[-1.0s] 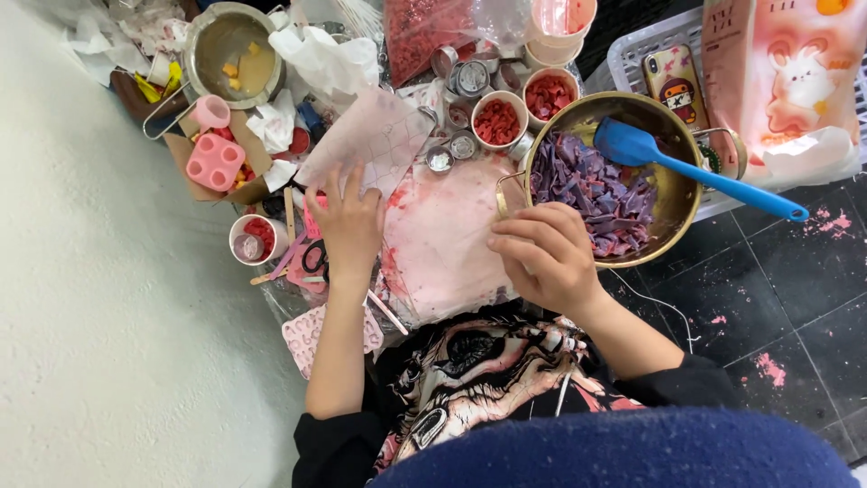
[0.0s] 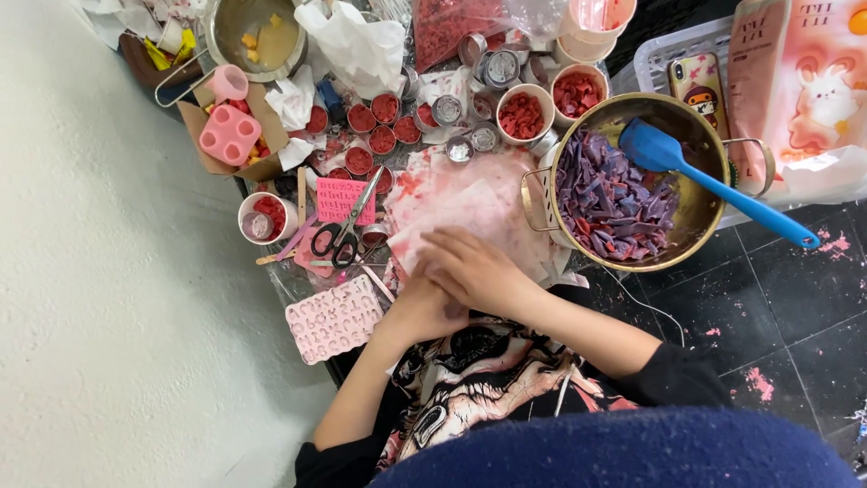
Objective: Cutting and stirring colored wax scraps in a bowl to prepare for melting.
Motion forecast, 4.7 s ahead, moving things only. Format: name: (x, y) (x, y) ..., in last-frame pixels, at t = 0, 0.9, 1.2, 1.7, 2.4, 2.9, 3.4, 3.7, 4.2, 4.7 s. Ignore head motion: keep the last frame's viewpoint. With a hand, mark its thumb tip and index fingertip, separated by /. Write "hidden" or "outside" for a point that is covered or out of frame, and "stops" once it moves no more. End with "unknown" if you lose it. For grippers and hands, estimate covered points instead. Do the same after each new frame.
pink-stained translucent paper sheet: (451, 221) (446, 255) stops
black-handled scissors: (345, 228) (357, 211) (405, 221) (426, 256) stops
small blue bottle with black cap: (332, 98) (332, 98) (332, 98) (332, 98) (328, 92) (398, 171) (438, 213) (437, 213) (444, 214) (445, 221)
left hand: (462, 319)/(456, 304) (361, 209)/(349, 196) (413, 227)/(416, 211) (393, 166)/(377, 146) (340, 100)/(320, 109) (404, 192)/(393, 168) (443, 242)/(415, 207) stops
right hand: (433, 277)/(425, 249) (438, 248)/(431, 217) (459, 234)/(452, 196) (463, 233)/(460, 209) (459, 232)/(456, 209) (451, 246)/(448, 214) (435, 221)/(442, 204) stops

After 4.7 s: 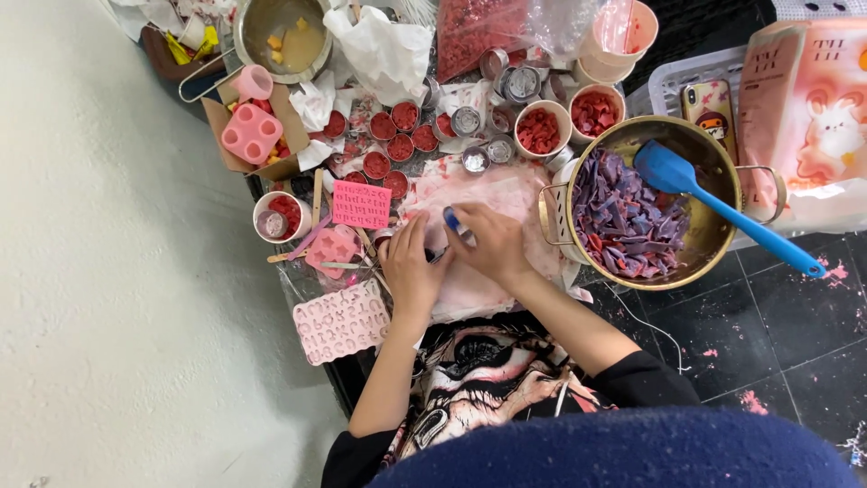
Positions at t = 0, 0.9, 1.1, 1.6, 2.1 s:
small blue bottle with black cap: (455, 224) (445, 222) (437, 226) (460, 223) (446, 220)
left hand: (454, 248)/(423, 212) (440, 246)/(426, 221) (422, 231)/(416, 215) (441, 219)/(449, 188) (448, 216)/(424, 212)
right hand: (447, 224)/(452, 209) (449, 231)/(452, 200) (460, 229)/(453, 219) (482, 216)/(448, 230) (457, 229)/(454, 222)

